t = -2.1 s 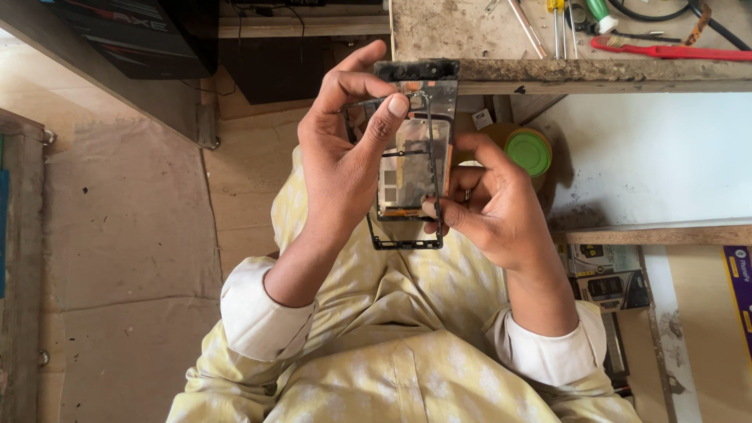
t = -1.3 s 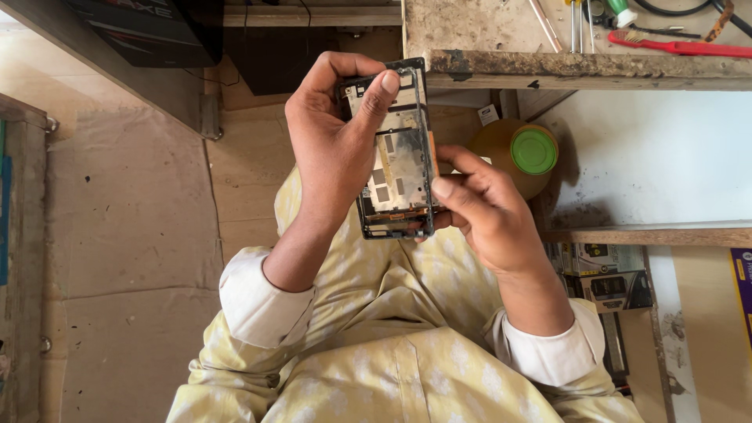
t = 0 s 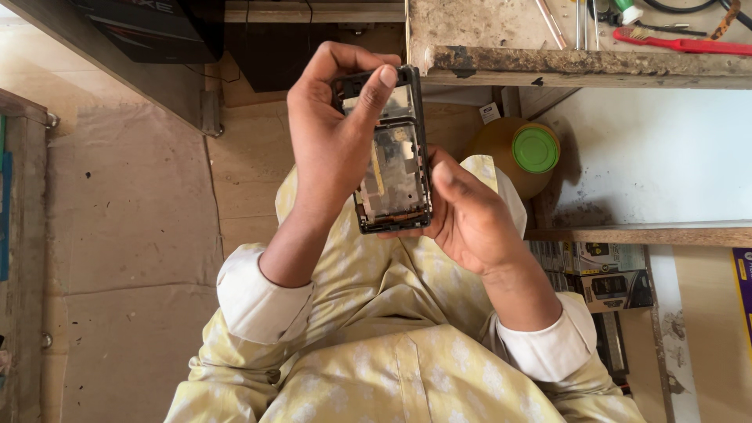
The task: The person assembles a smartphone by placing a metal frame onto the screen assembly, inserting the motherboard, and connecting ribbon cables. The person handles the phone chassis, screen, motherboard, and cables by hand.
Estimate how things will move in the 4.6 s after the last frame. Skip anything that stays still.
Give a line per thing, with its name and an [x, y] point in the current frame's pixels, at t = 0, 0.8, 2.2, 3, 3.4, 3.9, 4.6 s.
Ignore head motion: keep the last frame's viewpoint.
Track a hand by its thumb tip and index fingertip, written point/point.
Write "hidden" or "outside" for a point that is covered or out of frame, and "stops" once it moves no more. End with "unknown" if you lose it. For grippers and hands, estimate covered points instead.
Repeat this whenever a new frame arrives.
black phone chassis frame: [385, 150] [386, 150] [410, 142] [396, 131] [396, 137] [393, 137] [390, 140]
silver-backed phone screen assembly: [385, 150] [387, 150] [410, 142] [396, 131] [396, 137] [393, 137] [390, 140]
left hand: [393, 71]/[381, 70] [396, 71]/[381, 71] [365, 60]/[443, 50] [294, 73]/[393, 41] [275, 87]/[392, 46] [274, 89]/[387, 48] [255, 93]/[383, 45]
right hand: [445, 165]/[399, 153] [421, 183]/[399, 151] [443, 187]/[425, 131] [398, 231]/[457, 128] [399, 226]/[455, 140] [400, 223]/[457, 147] [409, 226]/[457, 143]

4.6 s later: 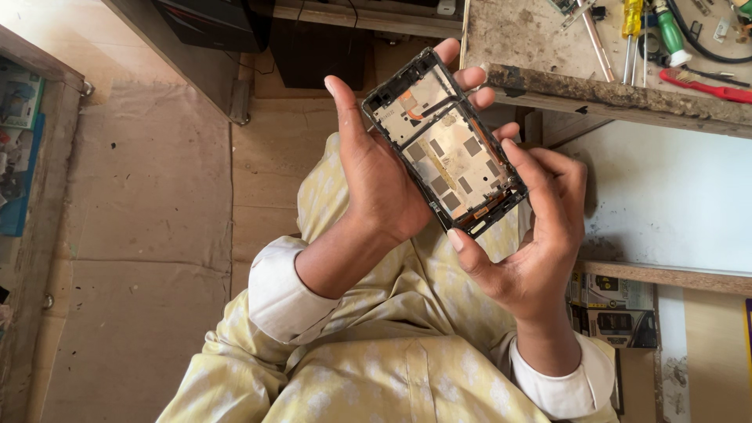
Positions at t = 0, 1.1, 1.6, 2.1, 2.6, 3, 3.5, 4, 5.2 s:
black phone chassis frame: [444, 143] [437, 138] [439, 139] [442, 139] [445, 140] [448, 153] [461, 167] [470, 170] [454, 157]
silver-backed phone screen assembly: [444, 143] [437, 138] [439, 139] [442, 139] [445, 140] [448, 153] [461, 167] [470, 170] [454, 157]
left hand: [320, 83]/[452, 53] [319, 80]/[445, 51] [355, 74]/[447, 52] [355, 72]/[455, 53] [360, 72]/[460, 48] [371, 70]/[475, 52] [401, 69]/[505, 70] [459, 140]/[513, 74] [440, 147]/[499, 62]
right hand: [451, 228]/[509, 155] [434, 227]/[504, 157] [434, 226]/[503, 156] [432, 228]/[504, 160] [429, 232]/[501, 161] [503, 194]/[506, 174] [516, 193]/[511, 202] [523, 190]/[515, 196] [512, 224]/[486, 201]

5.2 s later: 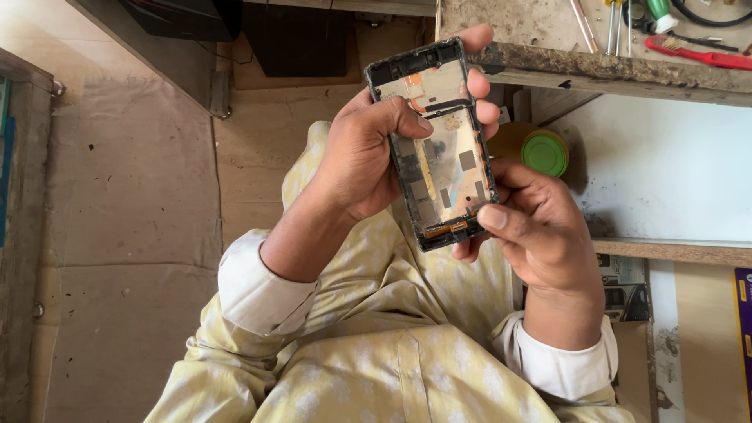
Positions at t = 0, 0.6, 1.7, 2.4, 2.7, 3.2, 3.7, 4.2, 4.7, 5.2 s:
black phone chassis frame: [432, 145] [421, 133] [441, 154] [455, 162] [456, 170] [435, 166] [424, 133] [426, 123] [426, 122] [416, 122]
silver-backed phone screen assembly: [432, 145] [421, 133] [441, 154] [455, 162] [456, 170] [435, 166] [424, 133] [426, 123] [426, 122] [416, 122]
left hand: [415, 134]/[474, 40] [397, 127]/[456, 26] [441, 102]/[483, 51] [452, 139]/[502, 61] [443, 166]/[516, 59] [425, 145]/[505, 60] [385, 64]/[465, 26] [369, 31]/[468, 18] [380, 33]/[466, 16] [368, 35]/[451, 8]
right hand: [494, 211]/[469, 188] [479, 221]/[466, 206] [505, 181]/[490, 190] [515, 181]/[497, 191] [517, 192]/[498, 196] [512, 182]/[486, 176] [582, 100]/[590, 100] outside outside [526, 51]/[519, 63]

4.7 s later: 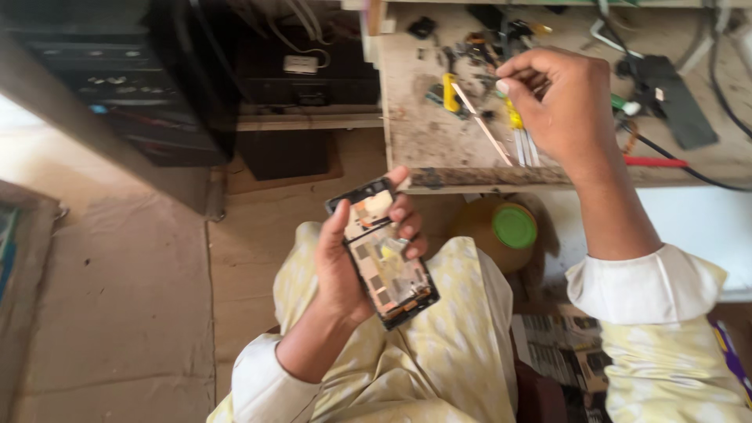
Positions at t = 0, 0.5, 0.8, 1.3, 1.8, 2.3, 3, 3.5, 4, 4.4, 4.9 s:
black phone chassis frame: [383, 253] [375, 253] [378, 257] [385, 259] [385, 264] [375, 256] [376, 254] [378, 257] [385, 266] [402, 286] [408, 373]
silver-backed phone screen assembly: [383, 253] [375, 253] [378, 257] [385, 259] [385, 264] [375, 256] [376, 254] [378, 257] [385, 266] [402, 286] [408, 373]
green phone motherboard: [448, 100] [448, 100] [448, 100] [448, 100] [448, 100] [448, 100] [448, 100] [467, 88] [488, 75] [501, 215] [426, 348]
yellow-handled blade tool: [450, 89] [450, 89] [450, 89] [450, 89] [450, 89] [452, 87] [459, 82] [463, 88] [468, 96] stops
left hand: [340, 198]/[403, 172] [332, 200]/[392, 168] [337, 206]/[401, 177] [345, 213]/[407, 187] [345, 216]/[409, 188] [332, 207]/[398, 176] [334, 203]/[400, 170] [338, 204]/[408, 173] [347, 204]/[425, 185] [361, 214]/[448, 210] [383, 301]/[436, 326]
right hand: [505, 81]/[505, 72] [436, 222]/[435, 225] [445, 289]/[444, 291] [457, 294]/[459, 296] [462, 264]/[469, 267] [457, 99]/[466, 85] [469, 91]/[475, 82] [463, 90]/[466, 82] [510, 60]/[505, 62] [492, 217]/[507, 192] [425, 348]/[434, 334]

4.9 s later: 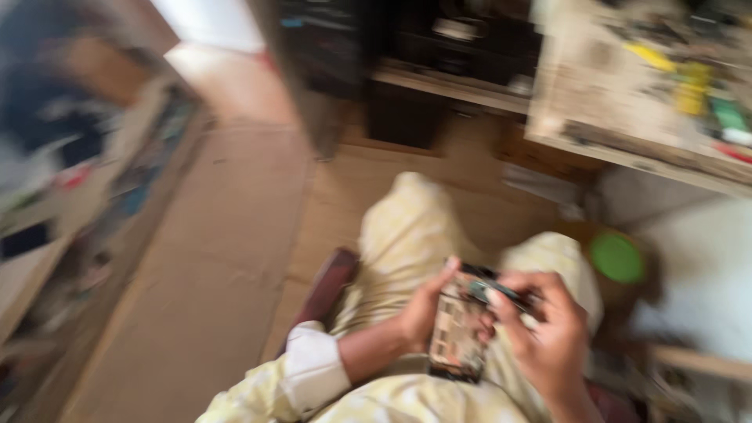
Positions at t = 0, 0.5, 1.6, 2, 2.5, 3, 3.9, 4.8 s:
black phone chassis frame: [461, 323] [450, 349] [451, 384] [434, 385] [444, 385] [440, 386] stops
silver-backed phone screen assembly: [461, 323] [450, 349] [448, 390] [434, 385] [444, 388] stops
green phone motherboard: [496, 291] [451, 325] [472, 372] [462, 362] [457, 363] [451, 362] stops
left hand: [455, 253]/[500, 290] [438, 289]/[472, 332] [445, 374]/[481, 388] [423, 381]/[471, 378] [430, 385]/[478, 386] [418, 378]/[468, 387] [431, 373]/[468, 384] [433, 368]/[475, 379]
right hand: [493, 295]/[505, 285] [454, 328]/[464, 308] [493, 367]/[510, 357] [471, 353]/[486, 343] [465, 356]/[476, 350] [458, 352]/[467, 347] [452, 346]/[463, 344] [486, 359]/[492, 352]

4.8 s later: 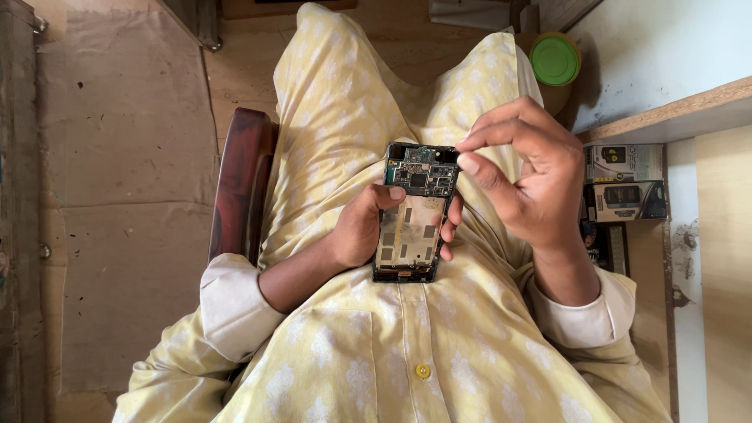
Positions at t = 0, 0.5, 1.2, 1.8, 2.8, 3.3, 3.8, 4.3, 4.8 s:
left hand: [399, 191]/[453, 193] [402, 195]/[448, 209] [397, 174]/[454, 192] [394, 164]/[447, 189] [380, 155]/[448, 191] [376, 152]/[450, 191] [377, 145]/[448, 189] stops
right hand: [461, 156]/[467, 147] [441, 197]/[458, 161] [441, 190]/[455, 160] [441, 187]/[457, 157] [442, 191]/[454, 160] [440, 192]/[453, 158] [439, 188]/[449, 155] stops

